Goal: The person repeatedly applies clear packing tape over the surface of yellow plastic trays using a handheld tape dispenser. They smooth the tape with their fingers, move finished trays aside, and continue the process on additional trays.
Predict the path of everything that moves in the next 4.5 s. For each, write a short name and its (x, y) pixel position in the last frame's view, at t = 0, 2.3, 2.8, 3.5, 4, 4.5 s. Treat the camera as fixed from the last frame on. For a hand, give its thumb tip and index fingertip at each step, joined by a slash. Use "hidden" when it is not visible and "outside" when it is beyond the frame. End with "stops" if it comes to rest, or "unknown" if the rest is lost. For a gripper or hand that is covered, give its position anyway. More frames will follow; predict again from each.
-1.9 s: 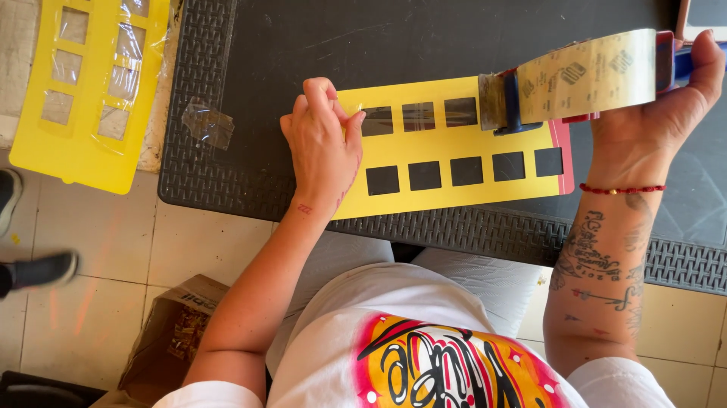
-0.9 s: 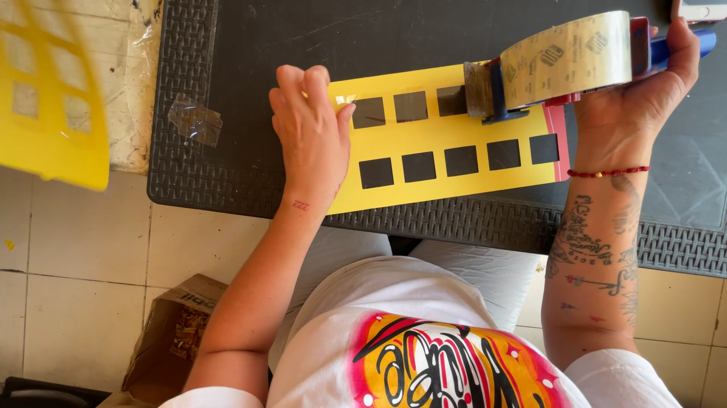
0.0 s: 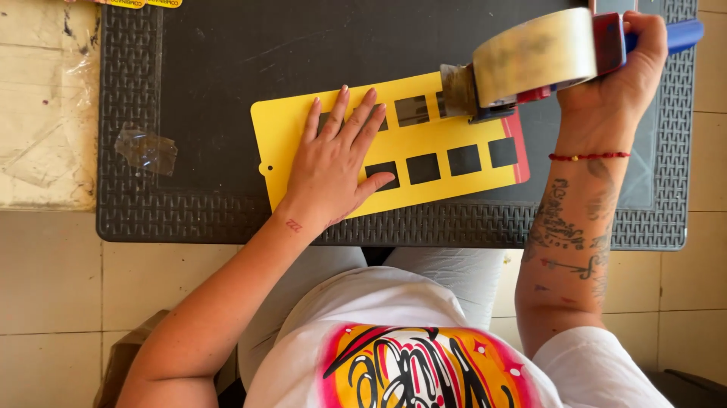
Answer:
red and blue packing tape dispenser: (545, 62) hidden (641, 182) (589, 154) (547, 139) (523, 130)
yellow tray with square holes: (389, 147) (365, 145) (365, 145) (365, 145) (365, 145) (368, 136)
left hand: (397, 173)/(385, 104) (527, 184)/(540, 141) (467, 166)/(491, 152) (308, 160)/(305, 162) (305, 153)/(293, 163) (305, 149)/(289, 162)

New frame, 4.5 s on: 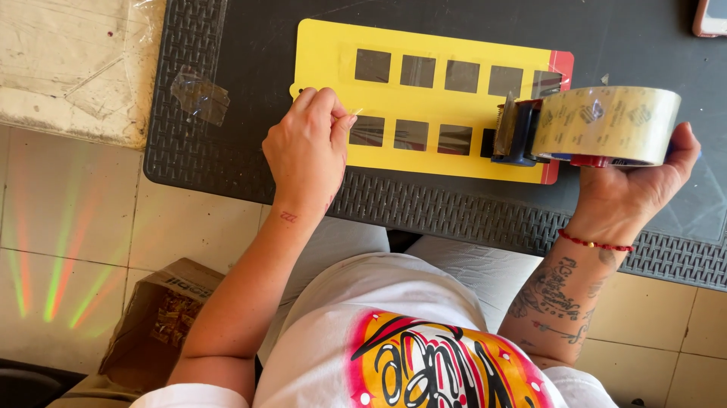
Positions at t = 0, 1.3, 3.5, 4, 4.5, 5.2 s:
red and blue packing tape dispenser: (591, 128) (654, 139) hidden (698, 223) outside (674, 213)
yellow tray with square holes: (432, 102) (428, 99) outside outside outside hidden
yellow tray with square holes: hidden hidden outside outside (472, 67) (444, 135)
left hand: (353, 113)/(336, 123) (473, 202)/(479, 127) outside outside (434, 98)/(440, 104) (517, 154)/(528, 155)
right hand: (685, 122)/(663, 107) outside unknown

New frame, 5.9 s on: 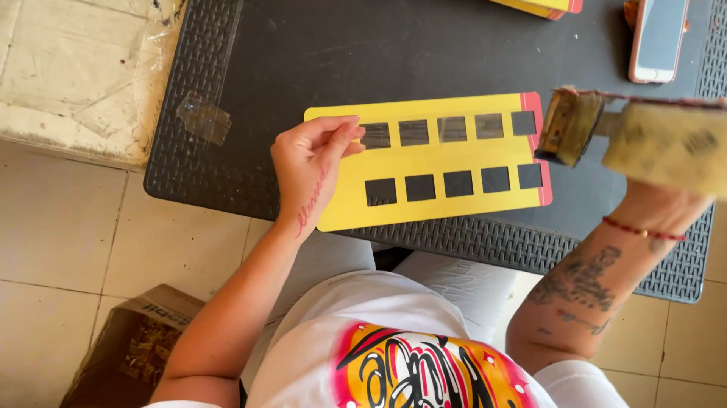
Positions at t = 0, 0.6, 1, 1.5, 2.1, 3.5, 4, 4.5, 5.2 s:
red and blue packing tape dispenser: (647, 138) (640, 125) (622, 126) (584, 104) (572, 99) (574, 105) (634, 163) (687, 213) (682, 251)
yellow tray with square holes: (429, 160) (429, 160) (429, 160) (433, 162) (433, 161) (427, 156) (421, 160) (431, 169) (444, 134)
left hand: (359, 124)/(363, 118) (362, 127)/(367, 125) (362, 123)/(363, 124) (356, 126)/(350, 141) (356, 125)/(350, 135) (441, 192)/(445, 128) (435, 181)/(450, 107) (359, 208)/(351, 150) (552, 204)/(557, 146)
right hand: (670, 116)/(643, 117) (716, 98)/(678, 85) outside/(712, 98) (666, 70)/(663, 98) (655, 67)/(654, 97) (718, 48)/outside unknown

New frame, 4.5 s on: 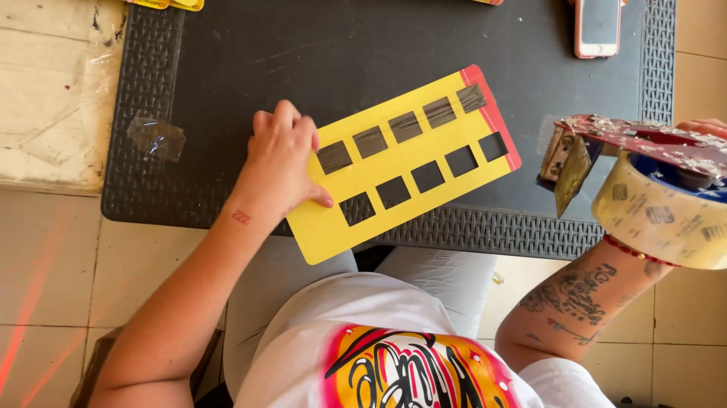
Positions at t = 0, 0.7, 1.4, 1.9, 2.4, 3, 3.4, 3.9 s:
red and blue packing tape dispenser: (647, 181) (633, 219) (611, 212) (611, 181) (574, 137) (545, 124) (542, 122) (537, 124)
yellow tray with square holes: (395, 163) (398, 128) stops
left hand: (327, 209)/(312, 152) (493, 186)/(503, 129) (477, 157)/(473, 173) (316, 147)/(324, 154) (329, 141)/(328, 157) (324, 143)/(322, 158) (316, 144)/(303, 152) (446, 198)/(447, 136)
right hand: outside (682, 137)/(673, 164) (648, 157)/(639, 179) (661, 143)/(644, 158) (651, 106)/(639, 126) (614, 101)/(609, 123) (613, 101)/(609, 121) (625, 101)/(622, 124)

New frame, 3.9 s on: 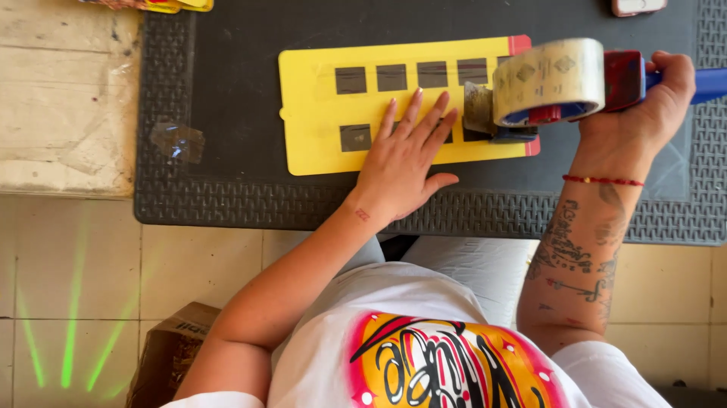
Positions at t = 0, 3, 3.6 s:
red and blue packing tape dispenser: (559, 87) (620, 177) (624, 198)
yellow tray with square holes: (409, 105) outside outside
left hand: (460, 176)/(458, 109) outside outside
right hand: (663, 50)/(660, 78) outside outside

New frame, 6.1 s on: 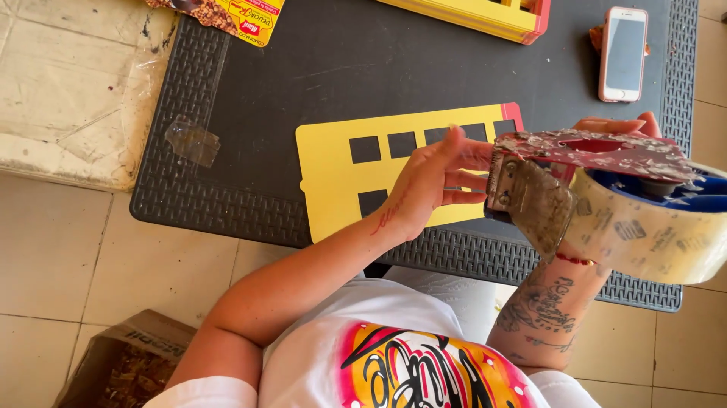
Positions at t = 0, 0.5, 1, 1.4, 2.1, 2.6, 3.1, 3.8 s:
red and blue packing tape dispenser: hidden hidden hidden (577, 102) (559, 104) (550, 104) (575, 99) (549, 137)
left hand: (460, 131)/(497, 148) (386, 124)/(398, 122) (348, 146)/(326, 120) (345, 136)/(327, 130) (334, 139)/(305, 118) (422, 212)/(438, 154) stops

